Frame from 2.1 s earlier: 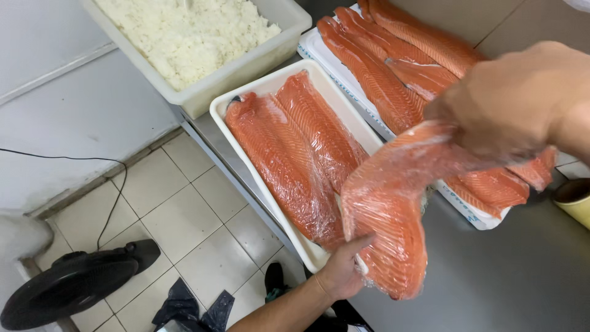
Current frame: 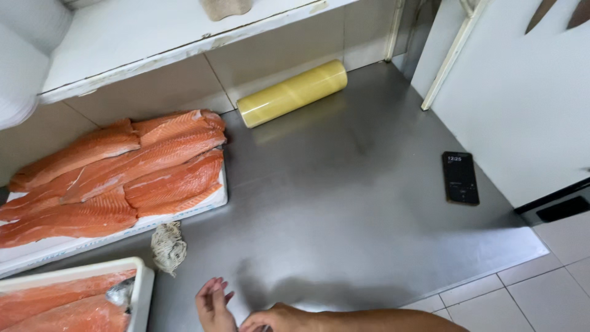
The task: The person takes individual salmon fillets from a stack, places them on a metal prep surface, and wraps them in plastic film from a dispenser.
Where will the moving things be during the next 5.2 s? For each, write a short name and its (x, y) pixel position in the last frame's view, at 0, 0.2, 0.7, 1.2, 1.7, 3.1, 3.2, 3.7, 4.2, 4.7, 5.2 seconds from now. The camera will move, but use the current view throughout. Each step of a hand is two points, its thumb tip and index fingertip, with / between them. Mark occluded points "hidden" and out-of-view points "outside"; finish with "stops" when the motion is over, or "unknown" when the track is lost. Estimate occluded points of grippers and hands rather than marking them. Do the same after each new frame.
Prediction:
yellow roll of plastic film: (292, 93) (292, 93) (292, 93) (305, 134) (351, 275) (340, 264) (340, 264) (342, 266) (349, 266) (349, 269) (354, 268)
left hand: (217, 290)/(213, 285) (271, 249)/(286, 255) (255, 144)/(243, 148) (247, 147)/(249, 154) (267, 273)/(267, 306) (269, 271)/(274, 301) (269, 272)/(273, 302) (271, 276)/(272, 305) (273, 280)/(267, 293) (401, 280)/(392, 274) (406, 287)/(408, 287)
right hand: outside (305, 287)/(295, 288) (353, 129)/(353, 130) (350, 94)/(354, 104) (422, 225)/(416, 226) (436, 249)/(424, 244) (433, 252)/(422, 249) (437, 253)/(431, 251) (431, 274)/(432, 274) (441, 282)/(438, 285) (446, 284)/(444, 287)

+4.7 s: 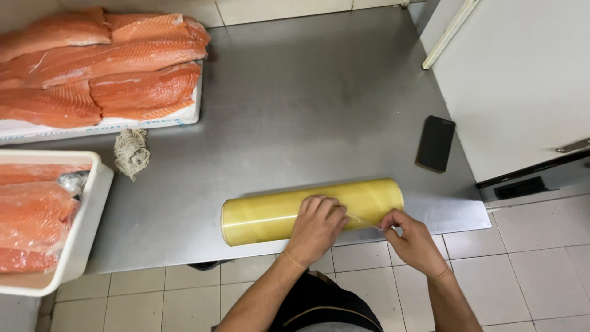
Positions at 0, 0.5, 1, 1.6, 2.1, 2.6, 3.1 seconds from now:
yellow roll of plastic film: (312, 211) (314, 210) (317, 206) (319, 201) (317, 199) (305, 176) (304, 140)
left hand: (351, 223)/(344, 216) (354, 230)/(356, 230) (333, 251)/(338, 249) (272, 238)/(282, 230) (271, 229)/(249, 224) (264, 199)/(235, 203) (279, 298)/(263, 293)
right hand: (389, 234)/(385, 236) (394, 236)/(391, 239) (394, 228)/(390, 231) (396, 218)/(394, 221) (396, 219)/(392, 221) (400, 181)/(400, 178) (391, 274)/(384, 276)

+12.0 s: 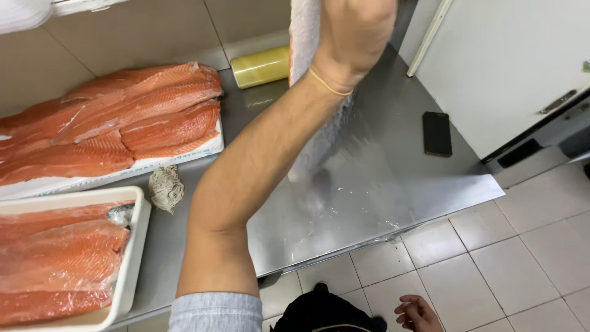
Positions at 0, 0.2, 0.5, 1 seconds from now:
long salmon fillet: hidden hidden (330, 143) (331, 157)
right hand: (409, 307)/(402, 304) (411, 293)/(403, 291) (405, 288)/(401, 290) (412, 273)/(409, 271)

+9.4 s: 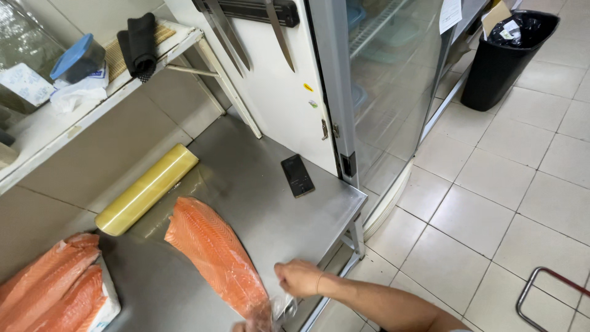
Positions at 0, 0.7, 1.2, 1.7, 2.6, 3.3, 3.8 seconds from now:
long salmon fillet: (217, 255) (211, 253) (212, 257) (210, 253) (206, 249) stops
left hand: (255, 313)/(243, 310) (297, 329)/(275, 310) (277, 322)/outside (265, 323)/(253, 318) (279, 295)/(252, 287) (285, 296)/(254, 287) (284, 298)/(251, 289)
right hand: (283, 284)/(284, 286) (296, 277)/(292, 273) (280, 320)/(274, 304) (263, 304)/(266, 297) (306, 261)/(304, 260) (302, 205)/(299, 188) (303, 204)/(299, 185)

